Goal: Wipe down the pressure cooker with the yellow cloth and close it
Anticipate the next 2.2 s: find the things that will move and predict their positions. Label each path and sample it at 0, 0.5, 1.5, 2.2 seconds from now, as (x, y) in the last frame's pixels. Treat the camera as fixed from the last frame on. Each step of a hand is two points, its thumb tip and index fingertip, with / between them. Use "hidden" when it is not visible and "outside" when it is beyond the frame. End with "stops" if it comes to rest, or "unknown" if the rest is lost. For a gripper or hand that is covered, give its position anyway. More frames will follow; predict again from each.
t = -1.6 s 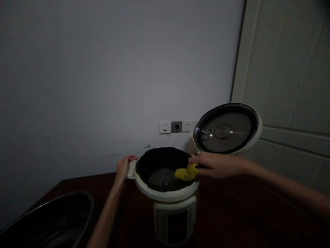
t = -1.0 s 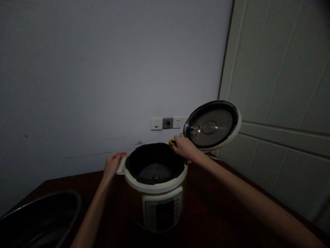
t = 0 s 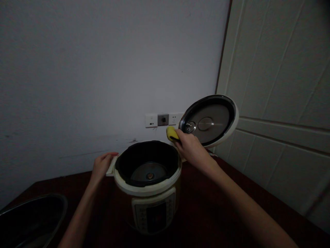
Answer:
yellow cloth: (173, 134) (168, 142) (168, 143) (175, 171)
right hand: (176, 141)/(173, 135) (174, 146)/(172, 144) (175, 148)/(173, 145) (178, 188)/(173, 177)

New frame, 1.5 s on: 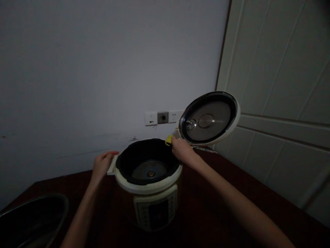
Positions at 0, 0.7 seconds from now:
yellow cloth: (169, 141) (177, 170)
right hand: (176, 146)/(173, 144) (180, 186)/(175, 175)

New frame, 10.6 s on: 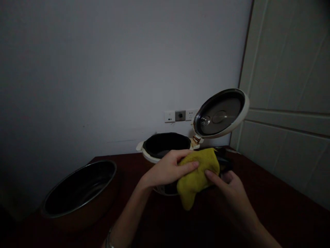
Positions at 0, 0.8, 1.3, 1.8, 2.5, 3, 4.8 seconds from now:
yellow cloth: (199, 176) (173, 169) (176, 186) (169, 190) (166, 191) (168, 171) (171, 190)
left hand: (200, 166)/(204, 163) (131, 147)/(135, 150) (135, 151)/(139, 155) (136, 148)/(140, 155) (138, 146)/(141, 151) stops
right hand: (205, 167)/(203, 162) (174, 180)/(164, 171) (176, 197)/(165, 191) (163, 204)/(156, 198) (160, 203)/(153, 196) (166, 182)/(156, 176) (166, 205)/(159, 199)

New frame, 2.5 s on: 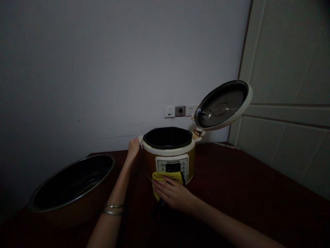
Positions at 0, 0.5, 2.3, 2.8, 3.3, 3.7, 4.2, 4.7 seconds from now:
yellow cloth: (168, 183) (171, 162) (173, 183) (170, 167) (173, 168) (175, 184) (177, 173) (182, 161)
right hand: (162, 196)/(154, 189) (168, 173)/(158, 167) (168, 198)/(160, 192) (164, 180)/(156, 173) (170, 180)/(160, 174) (171, 200)/(162, 195) (177, 189)/(166, 182) (185, 172)/(174, 165)

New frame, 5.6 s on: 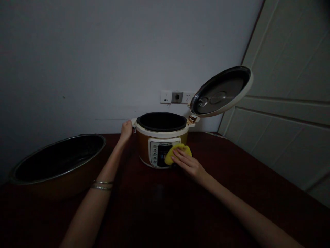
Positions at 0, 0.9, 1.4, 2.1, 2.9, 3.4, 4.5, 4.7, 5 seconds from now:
yellow cloth: (177, 154) (167, 164) (175, 144) (172, 153) (161, 169) (174, 141) (159, 140) stops
left hand: (130, 121)/(134, 127) (130, 121)/(133, 126) (129, 122)/(133, 126) (129, 121)/(133, 126) (129, 121)/(134, 126) (138, 128)/(136, 137) (128, 120)/(129, 122) (126, 118)/(128, 118) (129, 123)/(133, 130)
right hand: (181, 165)/(172, 158) (163, 177)/(156, 173) (175, 157)/(166, 152) (171, 166)/(162, 161) (158, 182)/(150, 177) (170, 157)/(163, 145) (147, 147)/(144, 145) stops

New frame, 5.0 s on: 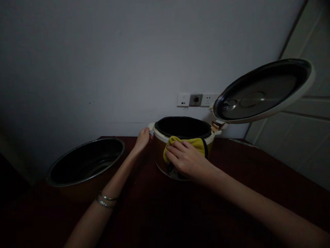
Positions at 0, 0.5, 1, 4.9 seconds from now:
yellow cloth: (185, 148) (183, 148) (208, 154) (214, 171)
right hand: (170, 158)/(168, 155) (167, 157)/(166, 155) (208, 164)/(208, 157) (215, 164)/(212, 162)

